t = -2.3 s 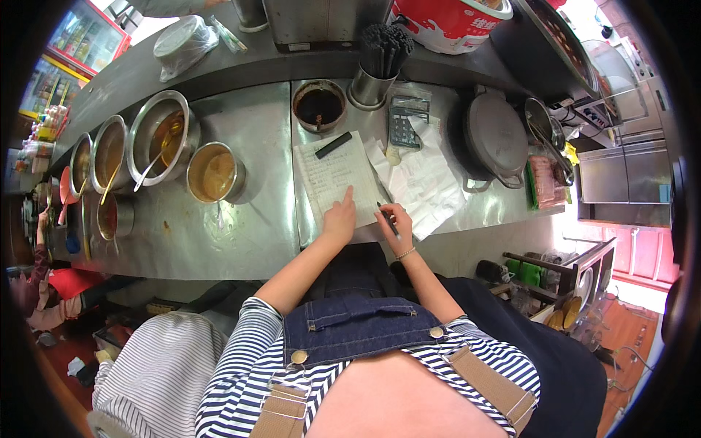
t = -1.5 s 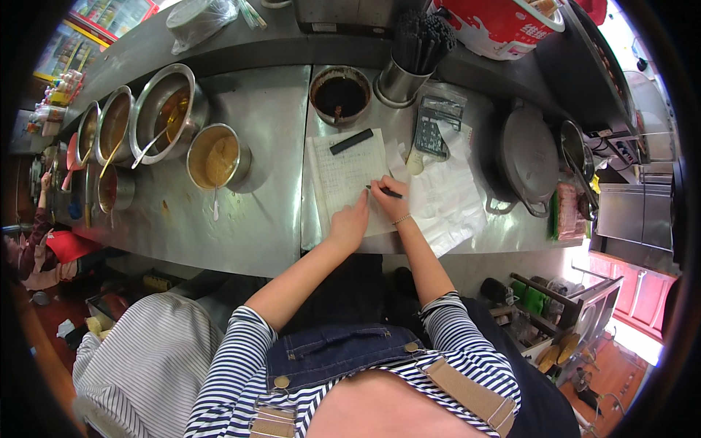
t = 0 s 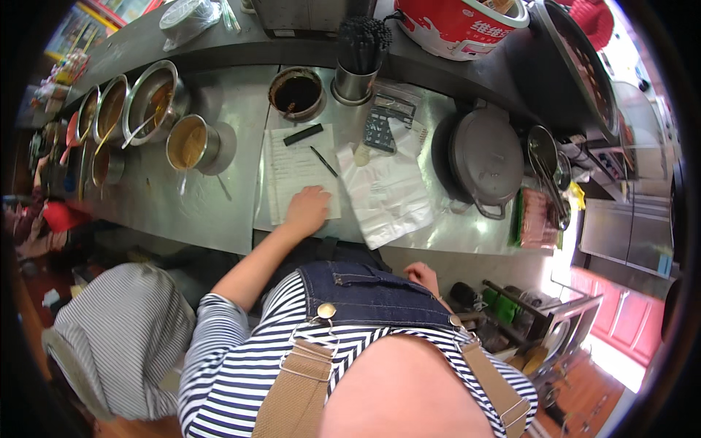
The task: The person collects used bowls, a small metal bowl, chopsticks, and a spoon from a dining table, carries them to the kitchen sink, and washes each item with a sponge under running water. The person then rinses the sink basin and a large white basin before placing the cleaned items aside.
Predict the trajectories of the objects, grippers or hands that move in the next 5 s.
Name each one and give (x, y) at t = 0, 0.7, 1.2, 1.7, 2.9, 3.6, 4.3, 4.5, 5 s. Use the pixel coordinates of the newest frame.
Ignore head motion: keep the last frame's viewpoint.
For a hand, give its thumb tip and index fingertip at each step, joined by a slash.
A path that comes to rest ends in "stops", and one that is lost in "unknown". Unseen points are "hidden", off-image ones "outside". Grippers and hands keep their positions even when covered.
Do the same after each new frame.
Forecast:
left hand: (324, 211)/(326, 199) (290, 245)/(284, 245) (371, 218)/(365, 216) (395, 225)/(397, 207) (514, 264)/(508, 258) (589, 223)/(585, 218) (628, 211)/(627, 207) (634, 189)/(633, 189) (619, 126)/(617, 123)
right hand: (412, 273)/(408, 271) (415, 284)/(413, 282) (427, 310)/(423, 309) (441, 313)/(438, 313) (532, 315)/(530, 314) (590, 288)/(588, 286) (628, 204)/(627, 202) (625, 196)/(623, 194) (621, 130)/(620, 131)

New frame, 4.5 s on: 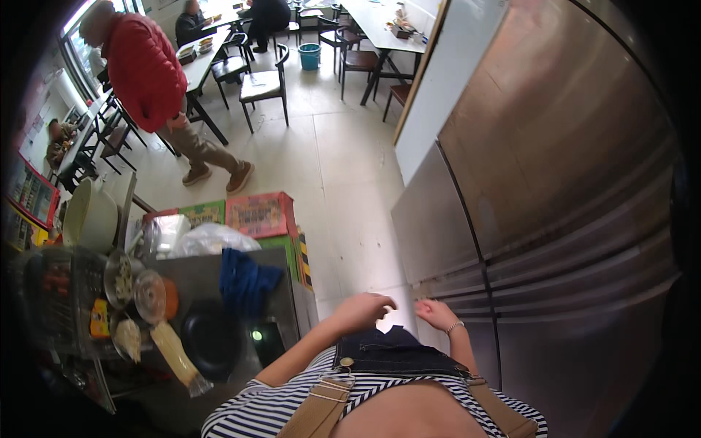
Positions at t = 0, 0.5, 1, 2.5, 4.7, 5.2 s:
yellow patterned bowl: hidden (186, 50) (186, 50) (186, 50) (266, 7) (332, 12)
yellow patterned bowl: hidden (206, 42) (206, 42) (206, 42) (243, 21) (275, 38)
small metal bowl: hidden (207, 45) (207, 45) (203, 48) (251, 24) (290, 36)
black spoon: hidden hidden hidden (185, 53) (267, 6) (330, 14)
pair of wooden chopsticks: hidden hidden hidden (211, 51) (266, 26) (297, 43)
left hand: (386, 313)/(393, 307) (338, 141)/(335, 140) (282, 76)/(283, 77) (205, 59)/(205, 60) (275, 12)/(273, 18) (341, 20)/(349, 26)
right hand: (419, 312)/(419, 305) (397, 133)/(397, 135) (334, 61)/(333, 63) (213, 44)/(213, 47) (249, 26)/(249, 28) (277, 43)/(278, 46)

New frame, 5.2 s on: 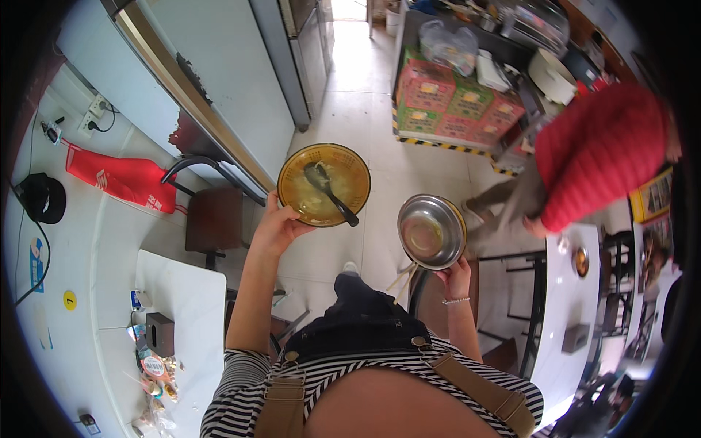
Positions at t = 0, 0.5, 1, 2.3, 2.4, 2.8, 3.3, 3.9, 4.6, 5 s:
yellow patterned bowl: (324, 185) (304, 49) (334, 2) outside outside outside outside outside (384, 2) outside
yellow patterned bowl: (462, 228) (403, 78) (399, 32) outside outside outside outside outside outside outside
small metal bowl: (430, 231) (378, 81) (378, 30) outside outside outside outside outside outside outside
black spoon: (330, 192) (308, 59) (338, 12) outside outside outside outside outside outside outside
pair of wooden chopsticks: (403, 279) (359, 118) (362, 50) outside outside outside outside outside outside outside
left hand: (297, 211)/(289, 187) (289, 69)/(283, 66) (323, 13)/(320, 12) outside outside outside outside outside outside/(377, 0) outside
right hand: (450, 256)/(447, 251) (396, 97)/(393, 96) (391, 38)/(392, 40) outside outside outside outside outside stops

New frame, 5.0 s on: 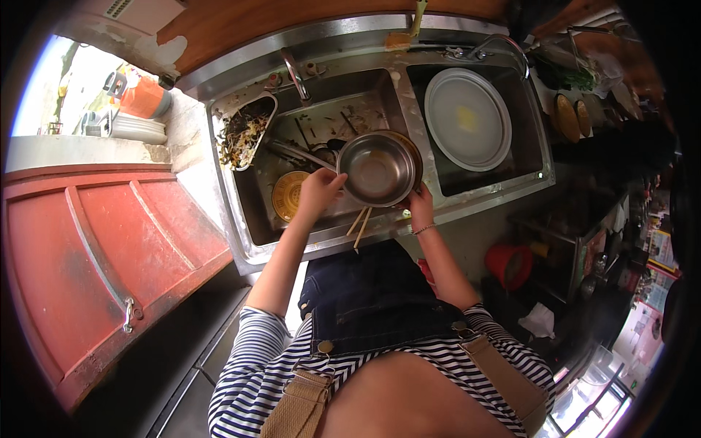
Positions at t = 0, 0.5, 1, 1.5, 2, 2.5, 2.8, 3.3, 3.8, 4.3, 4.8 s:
yellow patterned bowl: (413, 158) (383, 183) (403, 206) (440, 253) (427, 189) (422, 160) (415, 177) (351, 195) (330, 174) (318, 183) (311, 176)
small metal bowl: (376, 170) (312, 124) (318, 129) stops
pair of wooden chopsticks: (360, 224) (364, 218) (389, 252) (460, 287) (445, 216) (443, 180) (441, 212) (374, 213) (354, 191) (361, 182) (351, 180)
left hand: (338, 177)/(336, 179) (305, 141)/(306, 145) (371, 200)/(377, 183) (422, 259)/(424, 243) (417, 194)/(416, 185) (411, 158)/(410, 152) (402, 186)/(404, 177) (341, 205)/(337, 199) (311, 168)/(307, 165) (305, 181)/(299, 178) (293, 183)/(291, 184)
right hand: (408, 186)/(408, 176) (402, 206)/(402, 202) (429, 232)/(427, 222) (457, 289)/(460, 287) (449, 217)/(449, 213) (442, 178)/(444, 174) (438, 211)/(443, 206) (375, 211)/(374, 208) (352, 191)/(353, 186) (362, 182)/(363, 176) (354, 179)/(355, 173)

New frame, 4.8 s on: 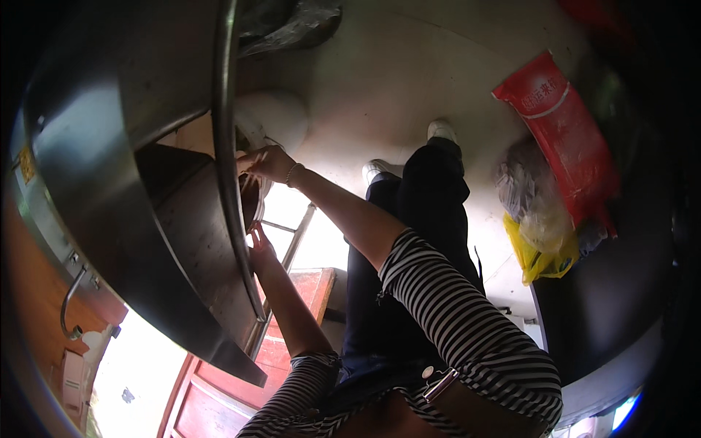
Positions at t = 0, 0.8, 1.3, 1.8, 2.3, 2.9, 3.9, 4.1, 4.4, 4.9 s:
yellow patterned bowl: (249, 197) (267, 209) (344, 250) (162, 352) (176, 287) (31, 163) (104, 13) (61, 48) (53, 202) (214, 329)
pair of wooden chopsticks: (248, 170) (300, 80) (482, 83) hidden hidden hidden hidden hidden hidden hidden
left hand: (236, 237)/(246, 229) (269, 232)/(271, 221) (345, 304)/(337, 269) (197, 383)/(176, 366) (191, 318)/(181, 305) (40, 214)/(53, 204) (106, 45)/(107, 55) (66, 87)/(66, 96) (81, 262)/(79, 250) (230, 355)/(224, 349)
right hand: (248, 165)/(240, 158) (303, 72)/(300, 66) (496, 112)/(495, 97) (628, 213)/(623, 208) unknown

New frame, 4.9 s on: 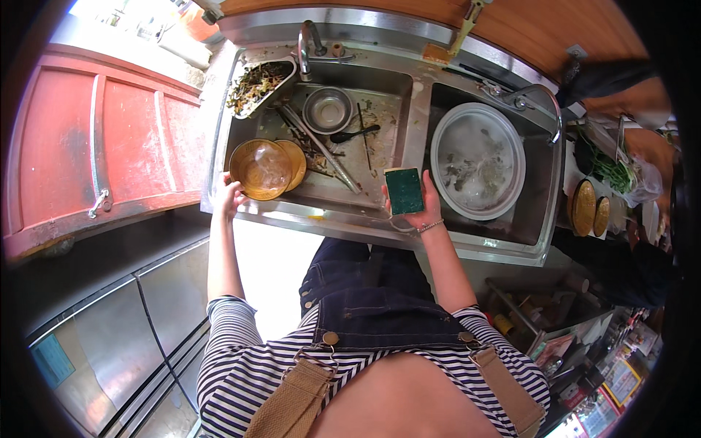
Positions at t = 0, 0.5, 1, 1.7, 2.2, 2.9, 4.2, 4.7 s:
yellow patterned bowl: (260, 170) (262, 160) (352, 163) (361, 156) hidden hidden (360, 156) (360, 156)
green and yellow sponge: (404, 192) (368, 180) (359, 176) (469, 255) (466, 246) (464, 224) hidden (345, 184)
left hand: (241, 186)/(234, 173) (248, 171)/(241, 158) (330, 176)/(327, 163) (347, 144)/(329, 140) (465, 243)/(462, 240) (454, 198)/(445, 188) (399, 187)/(399, 192) (341, 163)/(339, 168)
right hand: (430, 170)/(397, 172) (387, 157)/(369, 160) (357, 161)/(359, 166) (482, 255)/(476, 242) (473, 246)/(467, 240) (472, 220)/(471, 214) (401, 191)/(390, 183) (357, 170)/(353, 171)

